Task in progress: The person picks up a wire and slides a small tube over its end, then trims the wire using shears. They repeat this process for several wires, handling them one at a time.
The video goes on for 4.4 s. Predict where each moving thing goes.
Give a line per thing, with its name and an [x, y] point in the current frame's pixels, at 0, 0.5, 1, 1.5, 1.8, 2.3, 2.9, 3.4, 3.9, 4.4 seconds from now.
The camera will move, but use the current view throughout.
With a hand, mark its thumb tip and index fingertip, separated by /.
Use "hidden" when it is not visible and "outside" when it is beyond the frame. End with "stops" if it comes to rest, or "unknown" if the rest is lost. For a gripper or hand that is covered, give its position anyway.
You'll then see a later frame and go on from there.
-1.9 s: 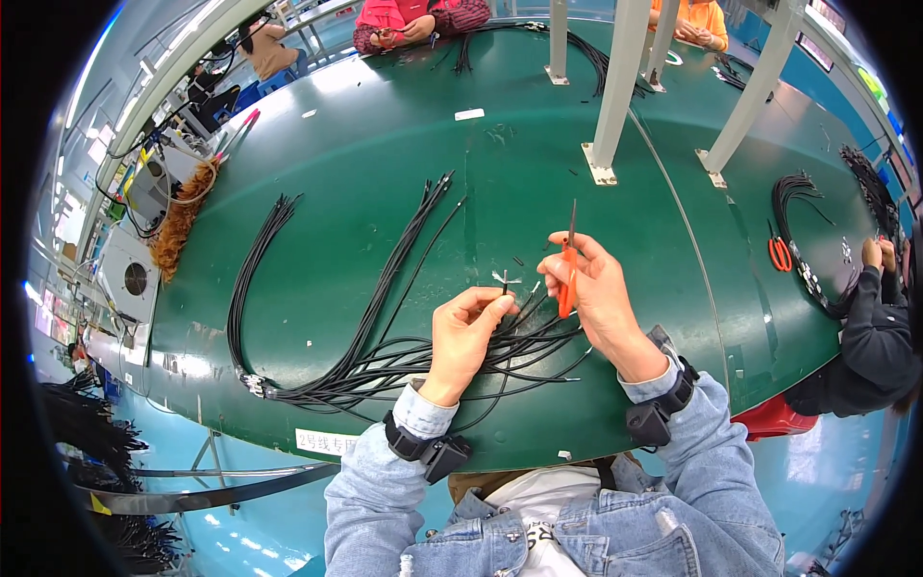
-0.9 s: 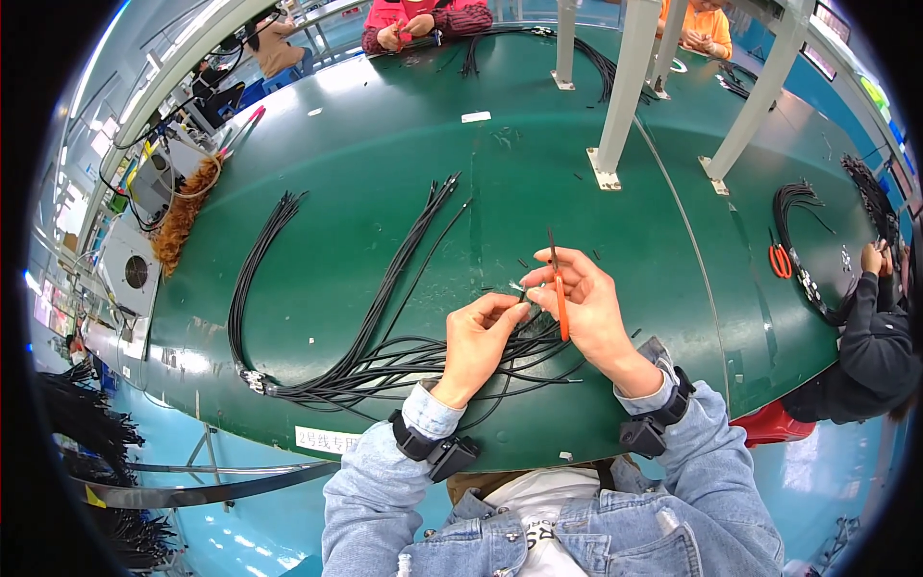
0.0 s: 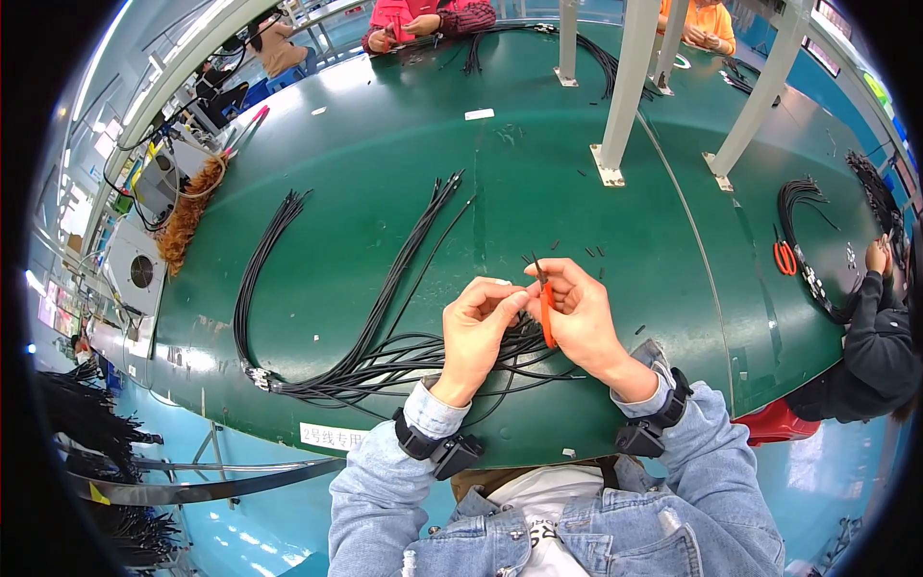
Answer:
orange-handled shears: [544, 300] [553, 296] [557, 287] [555, 294] [559, 287] [558, 289] [542, 312] [543, 311] [550, 300] [541, 314]
black wire: [524, 304] [521, 302] [527, 298] [522, 304] [526, 301] [496, 279] [510, 286] [511, 286] [503, 282] [511, 289]
left hand: [519, 298]/[521, 290] [508, 292]/[517, 290] [518, 295]/[519, 286] [512, 297]/[512, 296] [502, 286]/[502, 286] [501, 288]/[502, 282] [508, 294]/[509, 285] [507, 297]/[508, 287] [502, 291]/[502, 284] [510, 294]/[509, 287]
right hand: [526, 301]/[532, 269] [529, 296]/[536, 265] [535, 289]/[542, 259] [531, 295]/[538, 265] [537, 289]/[543, 260] [543, 283]/[536, 270] [525, 301]/[508, 316] [524, 302]/[509, 317] [534, 291]/[518, 307] [520, 306]/[510, 322]

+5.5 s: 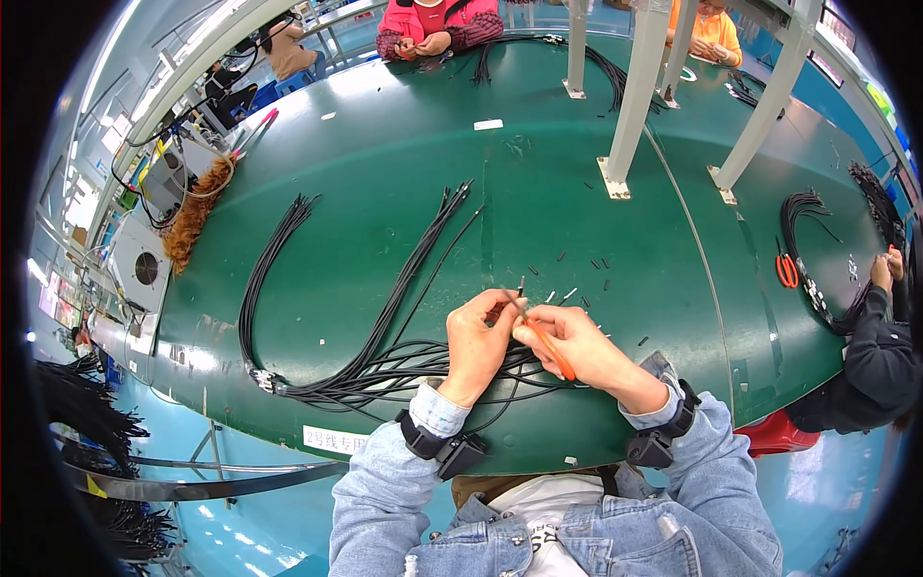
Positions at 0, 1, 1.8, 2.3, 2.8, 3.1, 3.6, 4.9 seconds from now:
orange-handled shears: [539, 333] [573, 289] [561, 321] [557, 322] [578, 282] [567, 293] [556, 307] [551, 324]
black wire: [518, 297] [531, 307] [505, 295] [515, 300] [528, 303] [533, 308] [526, 303] [502, 290]
left hand: [517, 305]/[515, 299] [528, 316]/[535, 326] [502, 300]/[510, 311] [512, 307]/[515, 320] [525, 313]/[525, 316] [531, 317]/[527, 312] [526, 313]/[519, 311] [504, 298]/[495, 302]
right hand: [521, 330]/[517, 334] [543, 296]/[550, 267] [543, 310]/[524, 331] [541, 312]/[529, 339] [553, 291]/[554, 266] [542, 296]/[555, 265] [537, 303]/[545, 273] [549, 315]/[519, 322]

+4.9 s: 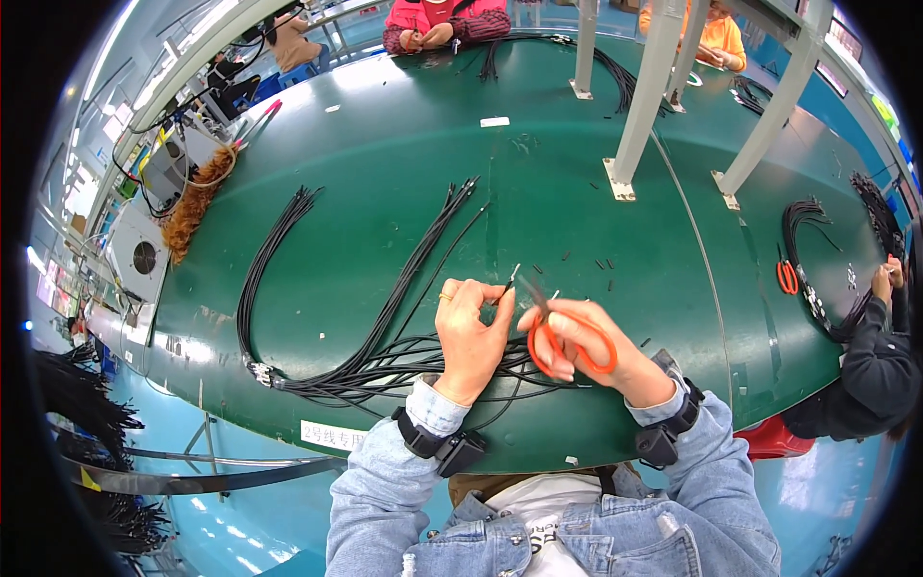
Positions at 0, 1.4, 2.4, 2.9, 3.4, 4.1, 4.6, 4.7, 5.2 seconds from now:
orange-handled shears: [557, 322] [558, 328] [628, 256] [616, 259] [590, 286] [589, 288] [614, 263] [601, 276] [575, 298]
black wire: [508, 287] [519, 290] [557, 303] [557, 303] [557, 303] [557, 303] [557, 303] [557, 303] hidden
black wire: [447, 258] [447, 258] [447, 258] [478, 231] [555, 294] [549, 306] [538, 298] stops
left hand: [509, 295]/[500, 298] [515, 297]/[506, 300] [474, 259]/[466, 248] [469, 238]/[463, 237] [548, 296]/[549, 297] [545, 311]/[549, 314] [534, 305]/[539, 305] stops
right hand: [555, 313]/[525, 320] [535, 326]/[524, 332] [605, 244]/[608, 234] [597, 253]/[596, 238] [568, 283]/[573, 253] [577, 272]/[585, 249] [590, 262]/[597, 239] [579, 272]/[586, 247] [551, 298]/[557, 271]

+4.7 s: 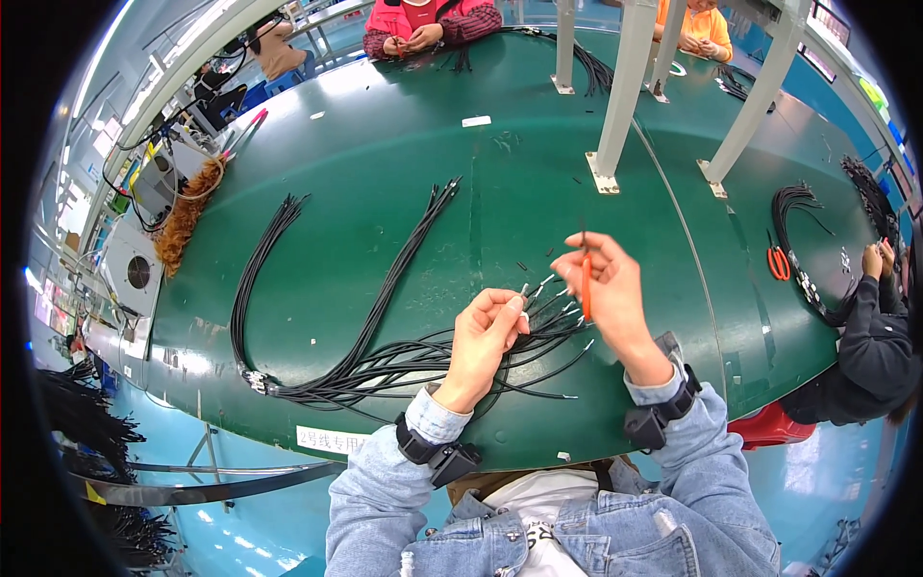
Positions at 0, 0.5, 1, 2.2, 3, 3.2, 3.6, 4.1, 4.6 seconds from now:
orange-handled shears: [586, 271] [559, 294] [557, 295] [552, 301] [555, 294] [554, 299] [558, 290] [553, 301] [554, 301]
black wire: [521, 296] [523, 302] [523, 301] [520, 309] [518, 310] [520, 315] [514, 304] [525, 312] [522, 314]
right hand: [562, 268]/[570, 242] [535, 295]/[541, 268] [534, 294]/[537, 267] [528, 301]/[535, 274] [530, 291]/[536, 265] [528, 301]/[534, 273] [534, 296]/[542, 266] [528, 302]/[535, 275] [530, 301]/[535, 277]

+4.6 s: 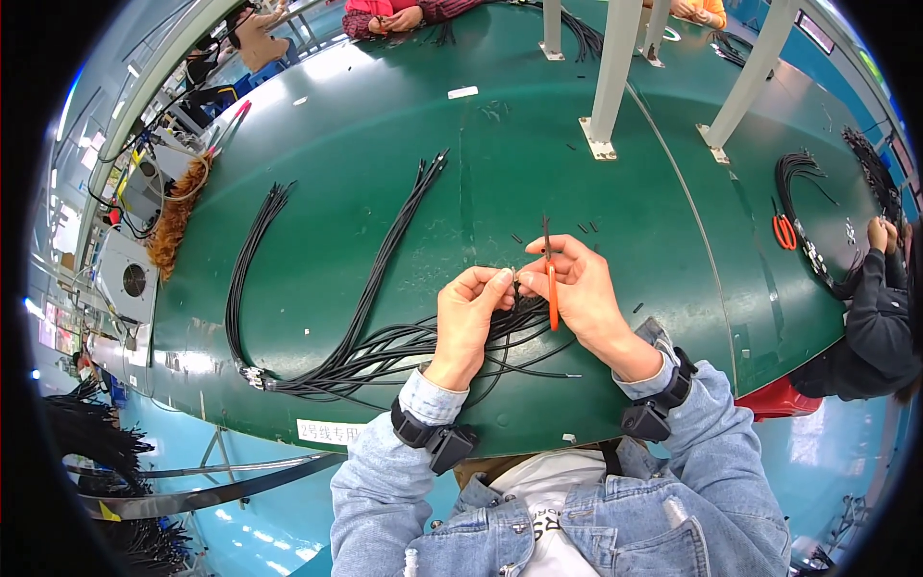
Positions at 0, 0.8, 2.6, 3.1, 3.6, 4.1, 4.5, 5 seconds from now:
orange-handled shears: [551, 276] [558, 264] [543, 300] [550, 284] [541, 298] [539, 300] [543, 305] [558, 255]
black wire: [516, 291] [514, 277] hidden [502, 268] [504, 271] [508, 274] [506, 265] [520, 276]
right hand: [525, 277]/[530, 250] [533, 263]/[539, 237] [516, 288]/[525, 319] [527, 273]/[512, 294] [517, 292]/[505, 315] [516, 288]/[527, 319] [511, 306]/[511, 295] [528, 263]/[538, 226]

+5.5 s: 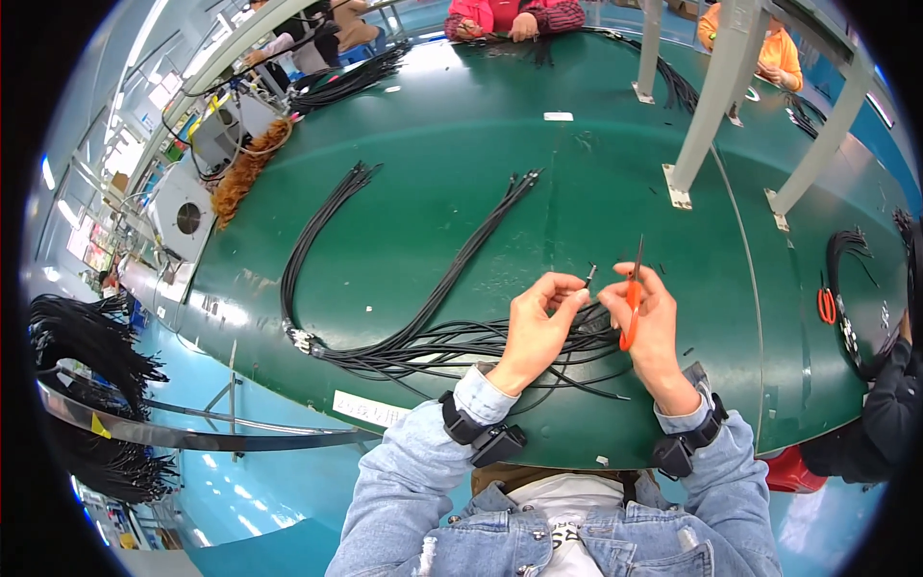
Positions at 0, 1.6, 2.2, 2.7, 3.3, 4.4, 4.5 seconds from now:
orange-handled shears: [632, 296] [617, 299] [615, 301] [637, 295] [631, 311] [613, 329] [614, 329]
black wire: [586, 284] [585, 305] [584, 304] [563, 276] [568, 284] [570, 292] [571, 292]
left hand: [582, 297]/[580, 290] [584, 310]/[576, 308] [586, 309]/[574, 308] [564, 287]/[564, 285] [563, 289]/[574, 293] [562, 292]/[575, 301] [562, 292]/[573, 305]
right hand: [597, 300]/[609, 273] [594, 299]/[607, 266] [594, 298]/[605, 268] [629, 280]/[603, 280] [616, 304]/[593, 318] [615, 297]/[576, 332] [615, 298]/[577, 333]

